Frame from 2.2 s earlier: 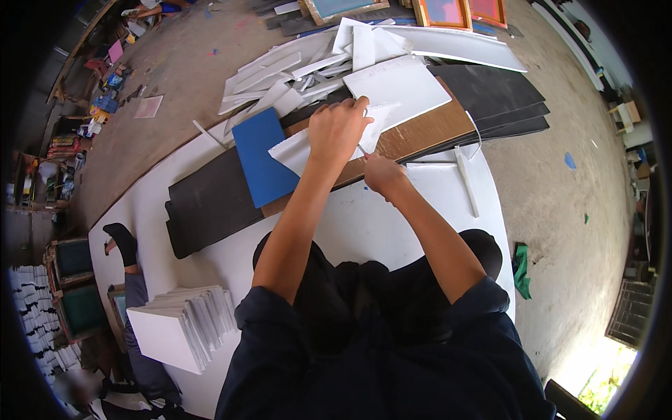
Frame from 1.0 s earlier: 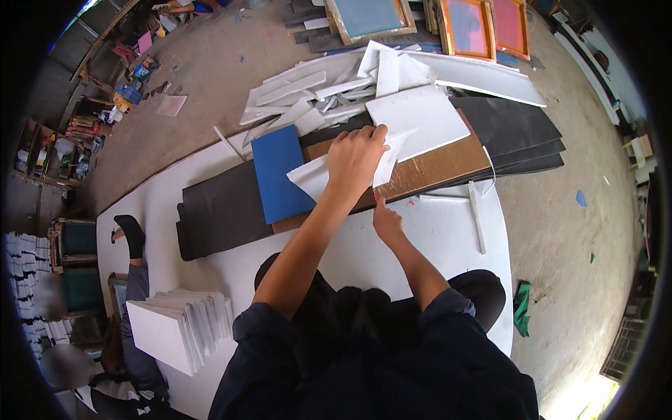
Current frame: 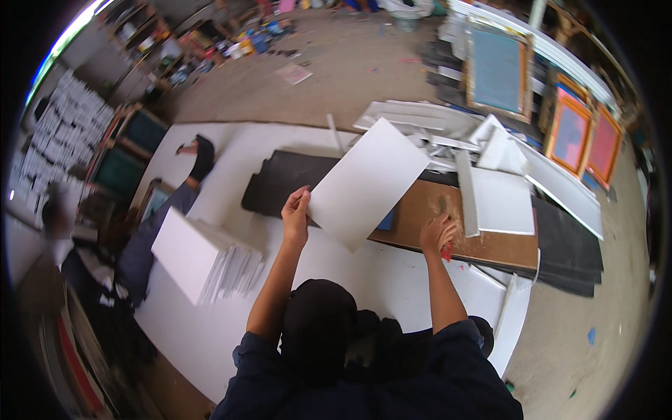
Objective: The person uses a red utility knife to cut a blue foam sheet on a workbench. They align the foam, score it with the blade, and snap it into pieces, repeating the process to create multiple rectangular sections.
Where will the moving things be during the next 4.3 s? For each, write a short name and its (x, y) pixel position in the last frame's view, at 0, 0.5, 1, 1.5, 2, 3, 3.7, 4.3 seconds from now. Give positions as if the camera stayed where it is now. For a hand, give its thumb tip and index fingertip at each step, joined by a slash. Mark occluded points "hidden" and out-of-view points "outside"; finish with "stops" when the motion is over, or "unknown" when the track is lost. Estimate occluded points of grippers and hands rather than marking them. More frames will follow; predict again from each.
red utility knife: (446, 239) (441, 238) (441, 238) (441, 238) (447, 236) (498, 253) (513, 249) (507, 224)
white foam sheet: (368, 184) (176, 243) (186, 249) stops
white foam sheet: (502, 202) (502, 202) (502, 202) (502, 202) (502, 202) (502, 202) (483, 182) (447, 192)
white foam offcut strip: (467, 194) (467, 194) (467, 194) (467, 194) (467, 194) (454, 152) stops
left hand: (307, 192)/(308, 187) (187, 295)/(177, 286) (197, 279)/(177, 276) (323, 211)/(319, 197) (400, 208)/(402, 202) (452, 192)/(455, 181) (437, 186)/(434, 179) (386, 187)/(380, 179)
right hand: (432, 220)/(444, 210) (223, 236)/(222, 214) (227, 241)/(214, 224) (417, 199)/(417, 187) (446, 245)/(455, 229) (490, 258)/(502, 253) (512, 251)/(522, 251) (499, 221)/(501, 217)

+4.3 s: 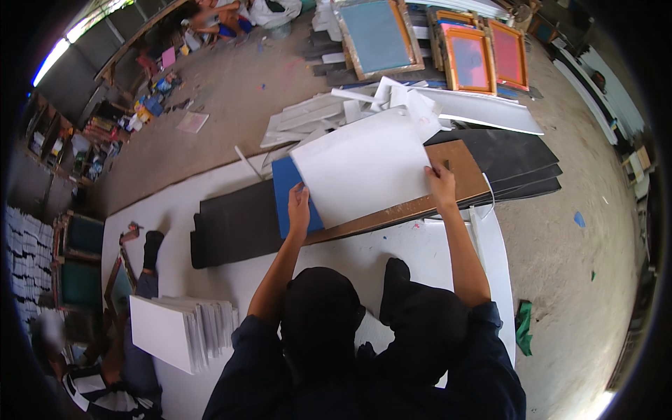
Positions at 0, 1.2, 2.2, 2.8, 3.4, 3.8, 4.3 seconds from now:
red utility knife: (436, 168) (451, 194) stops
white foam sheet: (363, 168) (361, 194) stops
blue rectangular board: (288, 195) (353, 195) (370, 203) stops
left hand: (306, 191)/(299, 186) (304, 158)/(299, 159) (326, 217)/(321, 206) (324, 218)/(321, 206) (328, 218)/(323, 203) stops
right hand: (427, 169)/(428, 165) (402, 181)/(408, 165) (414, 186)/(422, 175) stops

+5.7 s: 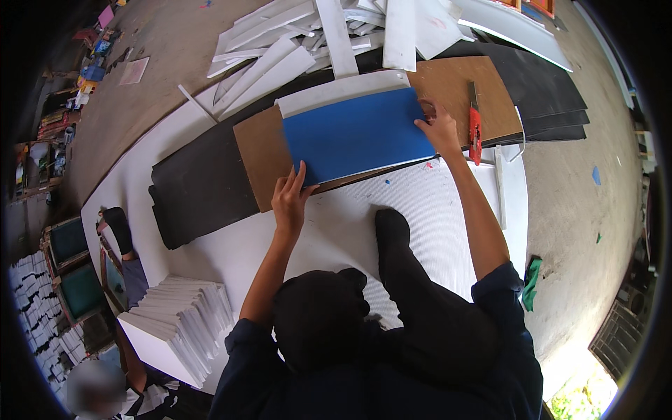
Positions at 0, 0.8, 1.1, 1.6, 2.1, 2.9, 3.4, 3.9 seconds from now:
white foam sheet: (353, 126) (353, 126) (348, 127) (384, 93) (439, 176) (346, 159) (364, 125) (362, 127)
blue rectangular board: (356, 135) (356, 134) (351, 136) (347, 109) (387, 146) (333, 160) (354, 128) (353, 128)
left hand: (313, 186)/(304, 162) (302, 165)/(286, 152) (293, 149)/(288, 146) (303, 127)/(286, 99) (291, 154)/(148, 84) (307, 166)/(292, 147) (326, 141)/(307, 120) (327, 139)/(315, 116)
right hand: (416, 122)/(421, 101) (413, 121)/(422, 93) (412, 125)/(421, 98) (441, 114)/outside (499, 161)/(528, 102) (383, 138)/(386, 113) (380, 130)/(389, 100) (378, 127)/(390, 95)

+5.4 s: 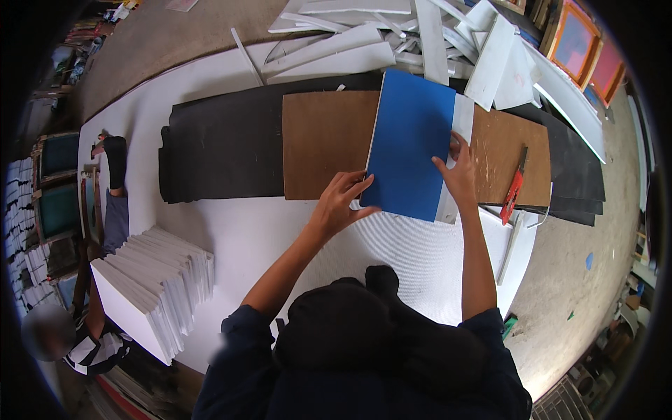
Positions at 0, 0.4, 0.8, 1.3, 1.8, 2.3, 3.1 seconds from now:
red utility knife: (513, 191) (513, 191) (513, 191) (513, 191) (518, 178) (513, 195) (531, 318)
left hand: (372, 209)/(374, 178) (407, 111)/(392, 84) (417, 100)/(410, 78) (410, 223)/(425, 167) (415, 221)/(426, 165) (442, 158)/(432, 129) (555, 229)/(529, 225)
right hand: (433, 157)/(453, 132) (432, 160)/(451, 131) (432, 163)/(450, 132) (430, 159)/(448, 131) (495, 184)/(516, 176) (520, 200)/(512, 183) (507, 328)/(536, 288)

